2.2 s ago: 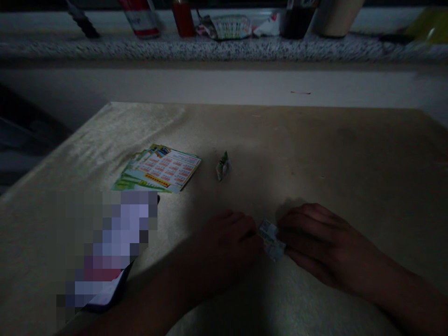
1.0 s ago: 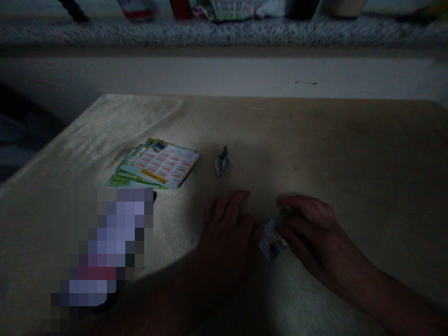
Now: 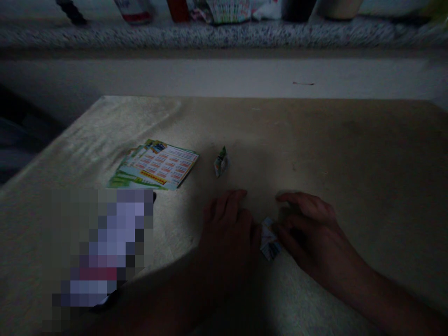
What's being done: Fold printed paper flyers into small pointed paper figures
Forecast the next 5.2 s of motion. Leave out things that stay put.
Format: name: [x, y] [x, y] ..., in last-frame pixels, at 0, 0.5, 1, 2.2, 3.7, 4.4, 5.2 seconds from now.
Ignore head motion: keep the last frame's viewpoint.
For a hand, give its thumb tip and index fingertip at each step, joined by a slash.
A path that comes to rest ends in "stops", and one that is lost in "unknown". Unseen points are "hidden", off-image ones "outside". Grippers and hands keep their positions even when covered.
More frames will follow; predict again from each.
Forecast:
folded printed paper flyer: [270, 239] [270, 243] [271, 244] [274, 240] [275, 232] [276, 239] [283, 241]
left hand: [255, 224]/[252, 223] [258, 231]/[268, 217] [261, 232]/[268, 216] [267, 233]/[270, 220] [281, 242]/[265, 219] [279, 240]/[262, 212] [277, 237]/[259, 218]
right hand: [281, 226]/[286, 237] [281, 228]/[288, 240] [279, 230]/[287, 239] [287, 232]/[287, 237] [284, 238]/[284, 250] [289, 239]/[291, 252] [279, 242]/[284, 258]

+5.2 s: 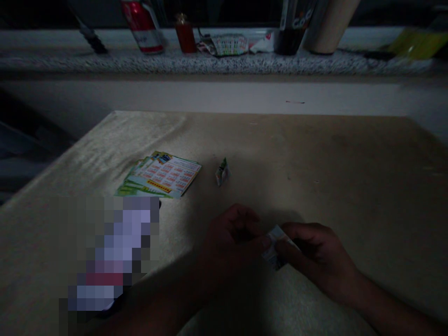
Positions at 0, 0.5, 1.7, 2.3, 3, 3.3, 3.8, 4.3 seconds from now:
left hand: [273, 241]/[257, 224] [275, 246]/[261, 227] [264, 241]/[243, 225] [268, 237]/[249, 226] [274, 245]/[257, 240] [272, 245]/[250, 240] [271, 244]/[251, 241] [270, 242]/[254, 237]
right hand: [275, 246]/[280, 262] [272, 242]/[279, 261] [276, 237]/[275, 252] [275, 239]/[270, 248] [272, 244]/[290, 263] [274, 246]/[283, 265] [276, 249]/[276, 259] [276, 245]/[278, 259]

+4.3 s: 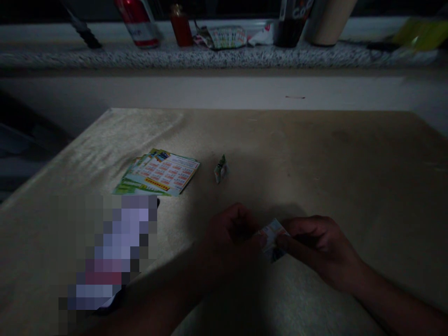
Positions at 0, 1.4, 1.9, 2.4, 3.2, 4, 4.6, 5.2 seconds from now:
folded printed paper flyer: [274, 239] [265, 241] [267, 244] [270, 251] [272, 248] [281, 241] [284, 248] [281, 246]
left hand: [270, 238]/[254, 234] [268, 240]/[246, 225] [268, 247]/[244, 229] [278, 257]/[250, 233] [277, 253]/[249, 231] [275, 248]/[251, 225] [276, 249]/[247, 231] [276, 246]/[255, 233]
right hand: [276, 242]/[278, 255] [282, 247]/[279, 255] [284, 250]/[278, 249] [278, 255]/[271, 259] [281, 261]/[280, 263] [277, 245]/[279, 258] [284, 253]/[283, 265] [276, 252]/[279, 262]

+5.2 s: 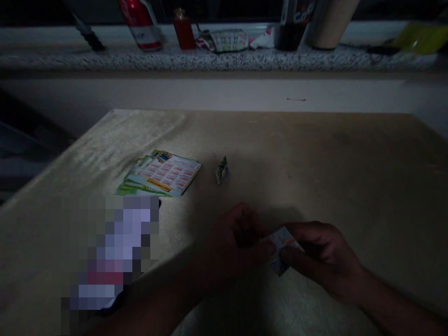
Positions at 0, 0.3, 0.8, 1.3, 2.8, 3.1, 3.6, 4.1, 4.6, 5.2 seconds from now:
folded printed paper flyer: [281, 248] [279, 244] [283, 243] [282, 242] [278, 246] [272, 226] [277, 231] [273, 224] [275, 226] [277, 233]
left hand: [277, 248]/[256, 235] [277, 246]/[257, 230] [276, 241]/[250, 224] [268, 239]/[246, 219] [256, 242]/[266, 238] [247, 227]/[256, 227] [257, 242]/[264, 234] [261, 238]/[265, 234] [260, 239]/[265, 239] [267, 239]/[260, 256]
right hand: [277, 254]/[280, 264] [277, 248]/[278, 261] [279, 246]/[279, 258] [280, 248]/[278, 255] [290, 232]/[293, 223] [298, 244]/[299, 223] [290, 242]/[294, 233] [292, 238]/[292, 237] [287, 241]/[290, 242] [286, 236]/[295, 254]

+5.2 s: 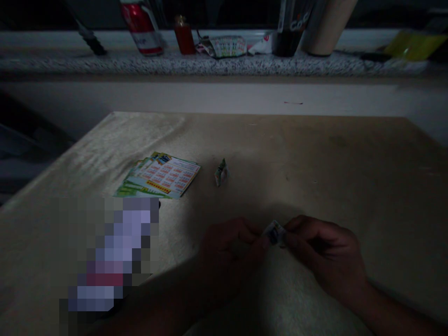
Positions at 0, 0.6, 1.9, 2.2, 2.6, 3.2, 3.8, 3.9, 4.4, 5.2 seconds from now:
folded printed paper flyer: [274, 234] [276, 236] [275, 239] [274, 247] [274, 234] [279, 247] stops
left hand: [265, 239]/[259, 257] [265, 242]/[254, 251] [271, 250]/[284, 236] [268, 243]/[279, 235] [264, 239]/[272, 238] [279, 254]/[278, 253] [276, 250]/[279, 250] [275, 250]/[277, 252] [273, 250]/[275, 250] [274, 247]/[273, 250]
right hand: [284, 237]/[292, 254] [284, 237]/[298, 258] [282, 236]/[297, 254] [280, 233]/[295, 246] [288, 237]/[288, 234] [287, 252]/[284, 253] [284, 251]/[284, 251] [286, 249]/[285, 247] [288, 248]/[288, 254] [286, 252]/[284, 239]

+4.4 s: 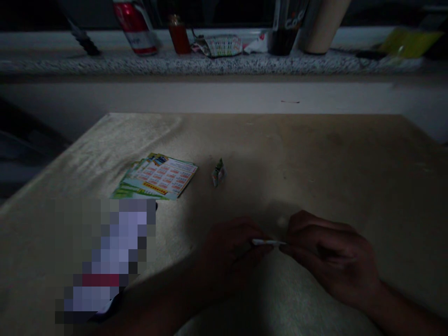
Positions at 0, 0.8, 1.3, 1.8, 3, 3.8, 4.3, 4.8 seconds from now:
left hand: [270, 250]/[272, 249] [271, 247]/[270, 250] [273, 257]/[280, 253] [267, 256]/[271, 255] [258, 244]/[262, 247] [255, 240]/[259, 243] [260, 248]/[266, 244] [249, 241]/[259, 244]
right hand: [285, 248]/[284, 253] [283, 251]/[281, 238] [286, 252]/[276, 254] [280, 253]/[273, 258] [284, 246]/[281, 255] [287, 241]/[284, 248] [286, 244]/[282, 251] [285, 241]/[285, 241]

